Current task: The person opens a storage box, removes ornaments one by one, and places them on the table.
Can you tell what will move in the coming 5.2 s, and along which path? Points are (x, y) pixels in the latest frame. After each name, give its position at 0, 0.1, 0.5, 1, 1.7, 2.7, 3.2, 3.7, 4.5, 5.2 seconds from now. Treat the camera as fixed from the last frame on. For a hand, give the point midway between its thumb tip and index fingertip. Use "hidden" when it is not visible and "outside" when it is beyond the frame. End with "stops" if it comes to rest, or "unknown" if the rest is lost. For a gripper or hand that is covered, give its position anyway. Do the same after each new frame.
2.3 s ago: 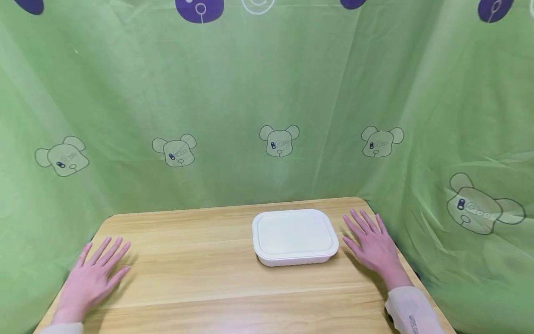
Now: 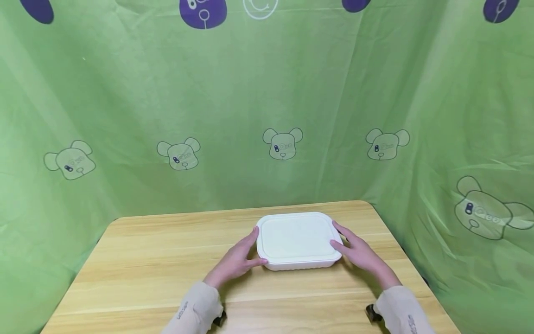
white plastic box lid: (300, 237) (299, 237) (298, 234) (301, 233) (304, 242) (311, 283) (313, 298) stops
left hand: (275, 242) (276, 241) (276, 239) (279, 239) (278, 244) (279, 272) (280, 287) stops
right hand: (344, 229) (345, 228) (346, 226) (349, 225) (353, 231) (357, 255) (358, 268) (354, 271) stops

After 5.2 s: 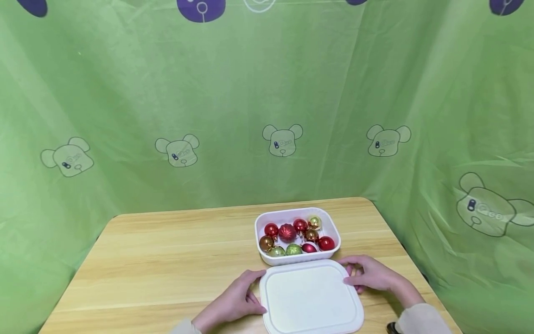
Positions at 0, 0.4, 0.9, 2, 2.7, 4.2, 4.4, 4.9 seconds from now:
left hand: (279, 287) (279, 288) (279, 288) (275, 239) (280, 232) (286, 237) (286, 240) (287, 241)
right hand: (351, 270) (352, 271) (351, 271) (354, 232) (348, 228) stops

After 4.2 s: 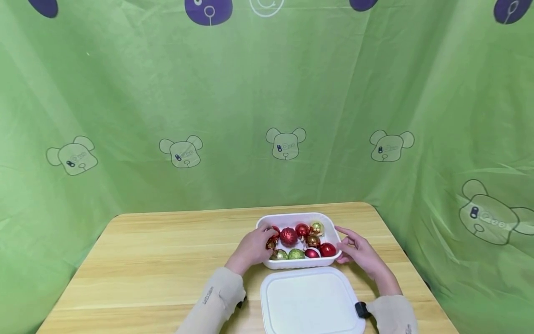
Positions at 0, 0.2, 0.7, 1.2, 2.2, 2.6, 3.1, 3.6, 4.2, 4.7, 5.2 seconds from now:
shiny bronze ball ornament: (270, 244) (270, 244) (270, 245) (271, 244) (273, 239) (273, 240) (276, 240) (274, 238) (267, 234) (256, 228) (247, 226)
left hand: (288, 240) (287, 244) (289, 244) (290, 241) (291, 238) (291, 238) (294, 237) (292, 234) (284, 230) (274, 225) (265, 222)

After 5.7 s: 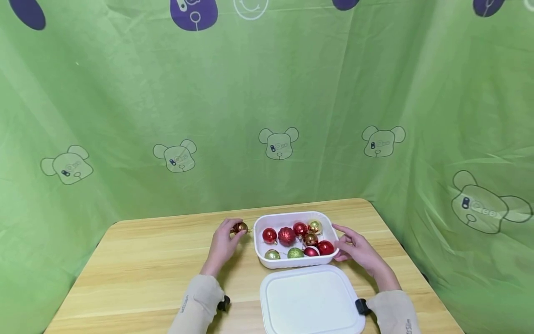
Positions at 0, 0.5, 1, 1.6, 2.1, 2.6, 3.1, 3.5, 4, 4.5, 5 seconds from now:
left hand: (258, 224) (258, 228) (259, 231) (259, 232) (260, 233) (265, 227) (285, 229) (300, 230) (304, 233) stops

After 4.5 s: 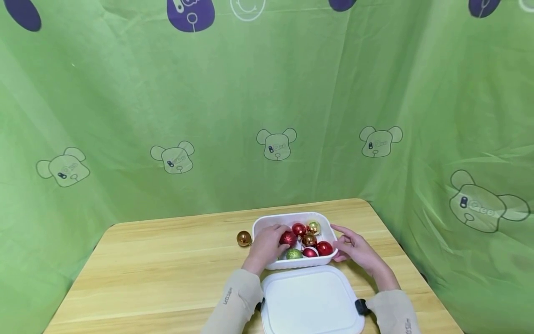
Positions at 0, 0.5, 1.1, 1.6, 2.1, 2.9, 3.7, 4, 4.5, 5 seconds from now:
textured red ball ornament: (288, 239) (288, 241) (288, 238) (288, 234) (287, 230) (271, 229) (245, 226) (236, 227) (227, 231) (226, 235)
left hand: (303, 236) (303, 237) (304, 235) (303, 231) (302, 229) (285, 227) (259, 225) (251, 225) (243, 229) (241, 233)

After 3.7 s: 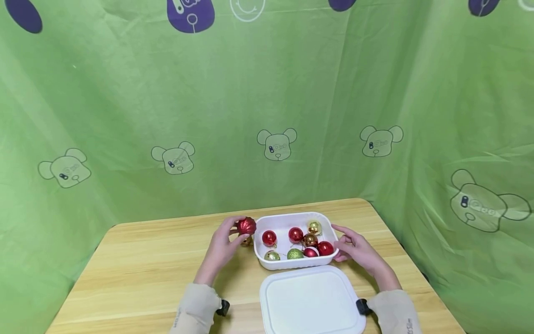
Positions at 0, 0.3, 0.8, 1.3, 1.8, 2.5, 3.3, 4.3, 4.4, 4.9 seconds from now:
textured red ball ornament: (246, 226) (237, 227) (228, 231) (227, 235) (227, 237) stops
left hand: (260, 225) (252, 225) (243, 230) (241, 233) (241, 234) (241, 238) (239, 237) (277, 230) (280, 230) (287, 234)

